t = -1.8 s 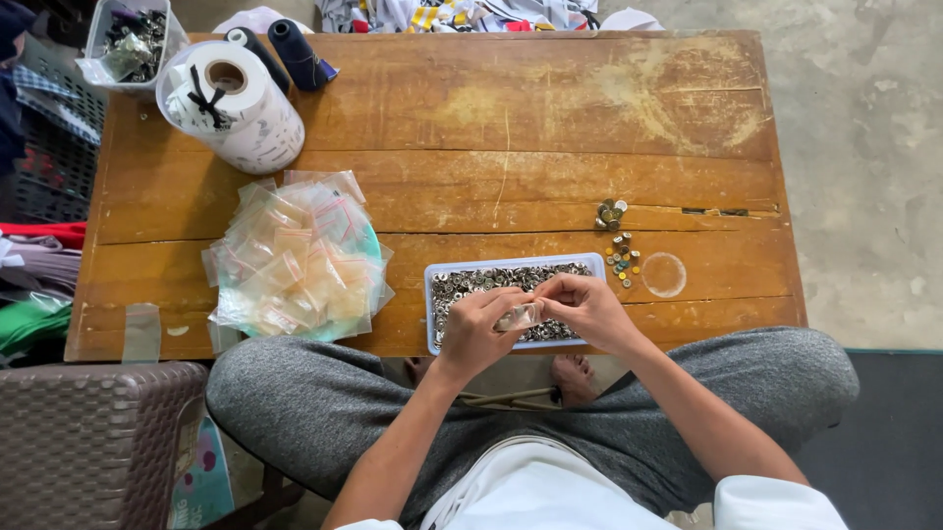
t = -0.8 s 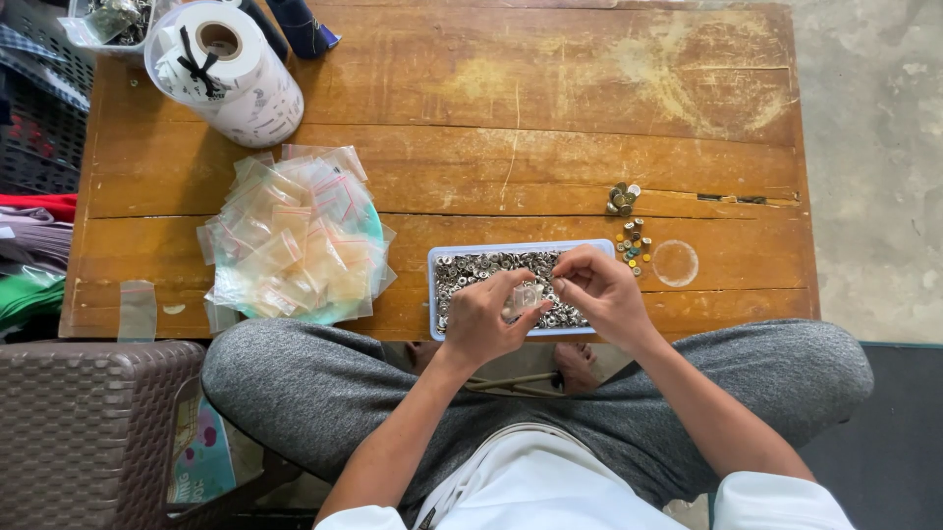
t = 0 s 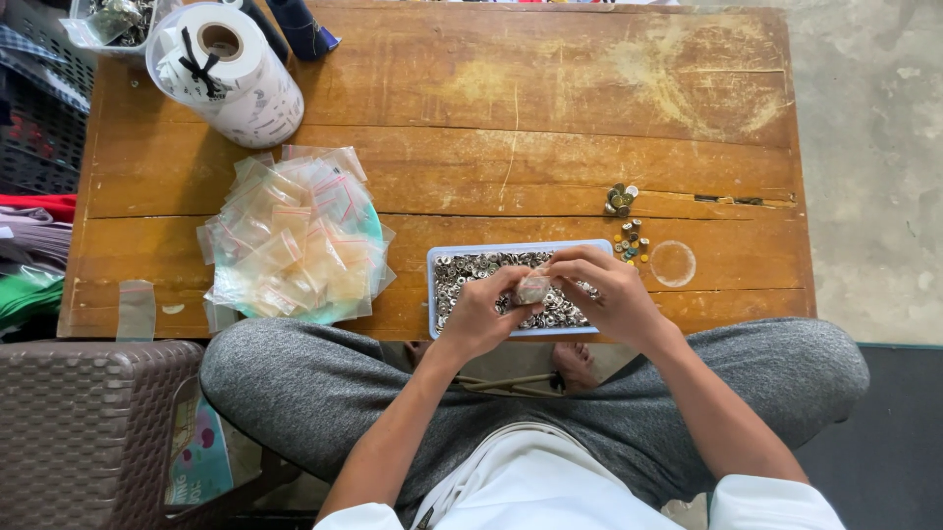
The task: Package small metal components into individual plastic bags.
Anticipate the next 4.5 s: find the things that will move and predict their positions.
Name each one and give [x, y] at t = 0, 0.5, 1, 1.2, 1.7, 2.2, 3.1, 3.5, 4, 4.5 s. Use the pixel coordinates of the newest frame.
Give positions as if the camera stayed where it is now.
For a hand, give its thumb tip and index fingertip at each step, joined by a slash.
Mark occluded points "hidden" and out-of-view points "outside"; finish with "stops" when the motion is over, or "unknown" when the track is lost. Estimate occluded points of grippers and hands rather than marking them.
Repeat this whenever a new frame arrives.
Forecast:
small clear plastic zip bag: [532, 289] [508, 267] [509, 268] [507, 271] [516, 278] [525, 293] [516, 288] [517, 292] [510, 284] [506, 270]
left hand: [542, 307]/[540, 272] [517, 282]/[517, 258] [525, 282]/[519, 268] [532, 283]/[520, 266] [532, 292]/[520, 287] [540, 299]/[530, 280] [537, 300]/[527, 289] [540, 297]/[529, 290] [536, 287]/[529, 283] [527, 285]/[514, 258]
right hand: [556, 279]/[543, 274] [544, 300]/[538, 273] [546, 294]/[545, 292] [548, 296]/[545, 293] [553, 281]/[541, 273] [550, 286]/[546, 276] [750, 410]/[726, 373] [535, 470]/[588, 458] [569, 307]/[589, 306] [545, 290]/[541, 279]

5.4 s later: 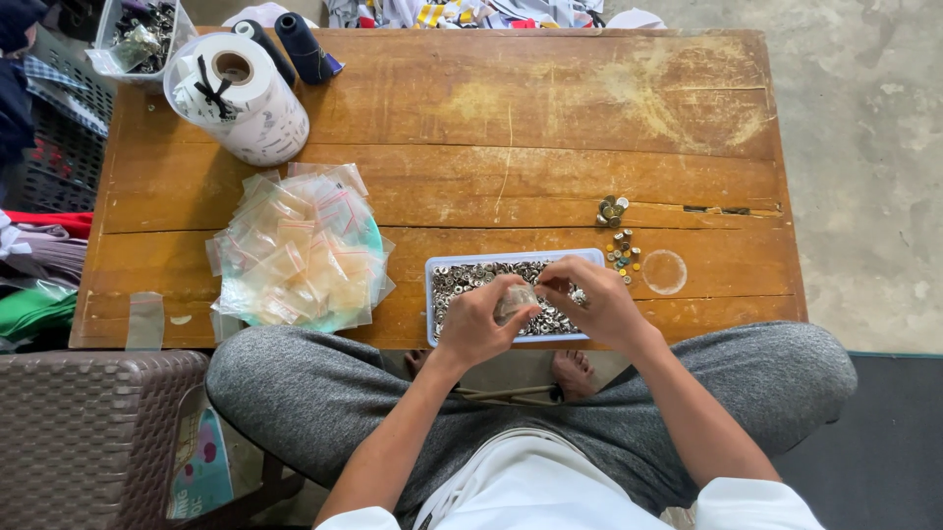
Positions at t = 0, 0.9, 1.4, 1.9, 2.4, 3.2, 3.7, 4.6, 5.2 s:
small clear plastic zip bag: [516, 300] [505, 284] [502, 286] [515, 306] [503, 282] [508, 284] [520, 306] [495, 290] [501, 284]
left hand: [539, 312]/[525, 289] [517, 292]/[512, 270] [520, 291]/[516, 282] [542, 315]/[526, 294] [522, 297]/[516, 275] [526, 295]/[521, 277] [541, 317]/[529, 293] [519, 288]/[517, 289] [523, 296]/[512, 268]
right hand: [545, 292]/[539, 279] [538, 306]/[538, 303] [549, 297]/[532, 295] [537, 298]/[524, 293] [542, 304]/[534, 280] [547, 298]/[545, 293] [537, 295]/[530, 290] [528, 309]/[517, 289] [540, 297]/[534, 297]

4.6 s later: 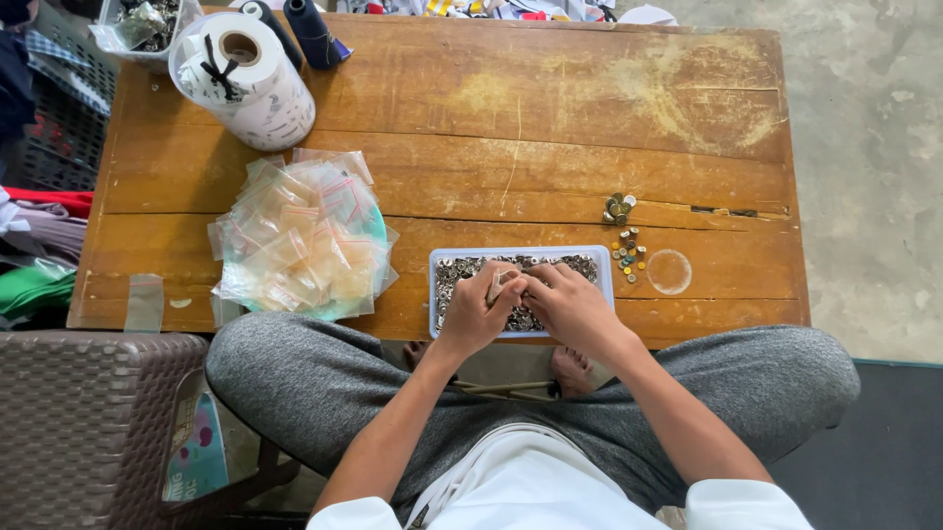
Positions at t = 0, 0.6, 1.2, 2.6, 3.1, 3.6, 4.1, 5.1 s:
left hand: [525, 281]/[522, 283] [529, 289]/[519, 261] [525, 289]/[517, 260] [530, 284]/[529, 262] [526, 286]/[510, 258] [519, 283]/[510, 262] [519, 284]/[512, 263] [547, 301]/[536, 277]
right hand: [532, 303]/[522, 283] [545, 291]/[539, 291] [548, 291]/[538, 290] [529, 308]/[533, 287] [542, 293]/[538, 285] [556, 285]/[531, 279] [549, 292]/[541, 285] [534, 280]/[521, 279]

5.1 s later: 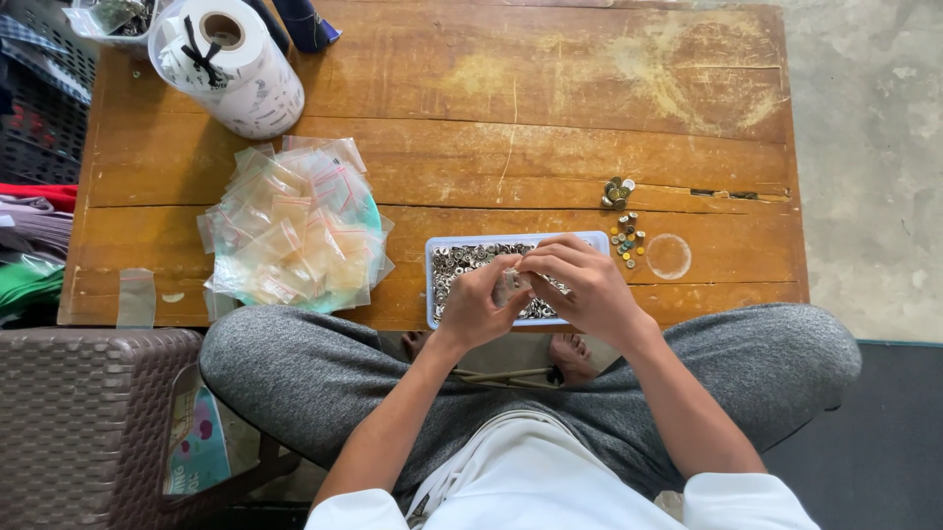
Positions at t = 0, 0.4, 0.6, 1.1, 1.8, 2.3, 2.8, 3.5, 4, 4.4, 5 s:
small clear plastic zip bag: [510, 286] [496, 257] [506, 254] [508, 264] [503, 263] [515, 291] [503, 288] [495, 271] [513, 272] stops
left hand: [543, 291]/[532, 267] [523, 269]/[508, 244] [527, 272]/[504, 242] [531, 273]/[516, 245] [525, 268]/[516, 248] [544, 304]/[532, 285] [531, 291]/[520, 292] [514, 282]/[504, 255] [527, 290]/[516, 264] [530, 285]/[524, 266] [530, 284]/[527, 277]
right hand: [529, 271]/[516, 270] [540, 259]/[529, 249] [543, 294]/[534, 275] [535, 302]/[533, 295] [541, 291]/[551, 284] [554, 285]/[546, 282] [544, 279]/[541, 264] [549, 284]/[536, 284] [560, 272]/[550, 272] [561, 274]/[551, 272] [561, 270]/[556, 265]

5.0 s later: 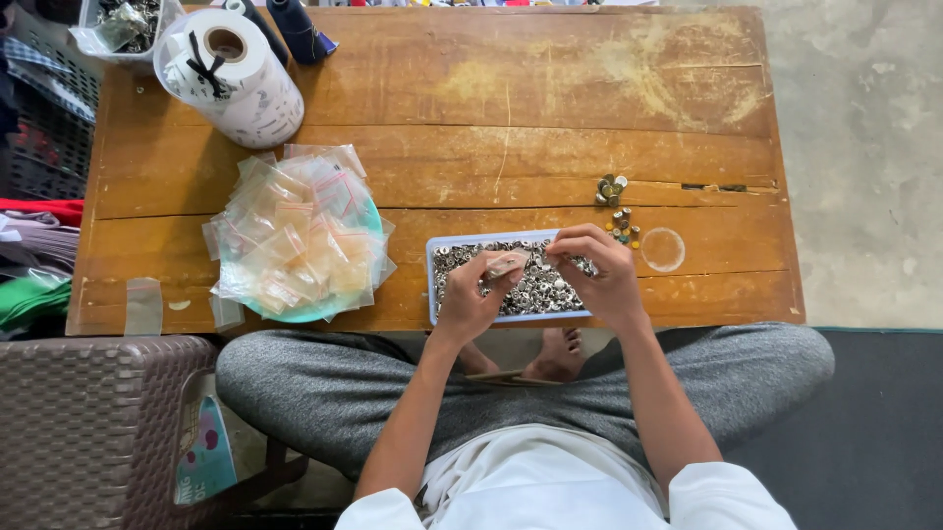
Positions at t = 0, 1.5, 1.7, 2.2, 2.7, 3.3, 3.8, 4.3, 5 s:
left hand: [521, 271]/[518, 265] [517, 266]/[503, 246] [520, 278]/[502, 250] [521, 271]/[498, 243] [514, 264]/[500, 243] [528, 275]/[519, 268] [534, 283]/[527, 266] [514, 264]/[502, 249] [520, 264]/[504, 248]
right hand: [551, 257]/[546, 251] [538, 263]/[524, 258] [546, 260]/[531, 258] [541, 259]/[533, 256] [542, 259]/[533, 254] [545, 256]/[540, 247] [526, 269]/[518, 263] [523, 279]/[513, 263] [524, 279]/[515, 269]

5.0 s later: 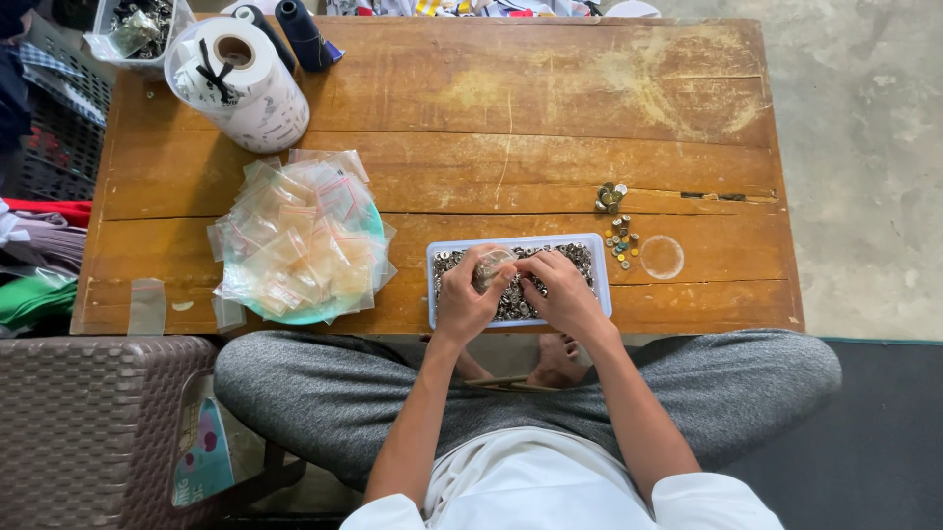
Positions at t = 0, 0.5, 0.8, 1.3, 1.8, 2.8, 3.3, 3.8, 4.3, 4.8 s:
small clear plastic zip bag: [494, 265] [494, 268] [515, 276] [494, 250] [495, 261] [497, 255] [496, 258] [506, 275] [512, 287] [493, 265]
left hand: [519, 268]/[504, 252] [523, 272]/[504, 255] [536, 286]/[523, 265] [508, 263]/[493, 243] [511, 265]/[501, 257] [511, 264]/[503, 247] [509, 263]/[503, 249] [531, 283]/[516, 266] [534, 298]/[529, 279] [511, 269]/[506, 269]
right hand: [524, 283]/[515, 273] [530, 264]/[522, 256] [537, 266]/[533, 261] [523, 271]/[519, 255] [529, 266]/[520, 262] [519, 272]/[517, 257] [519, 278]/[512, 273] [534, 267]/[533, 257] [547, 272]/[530, 262] [522, 267]/[517, 260]

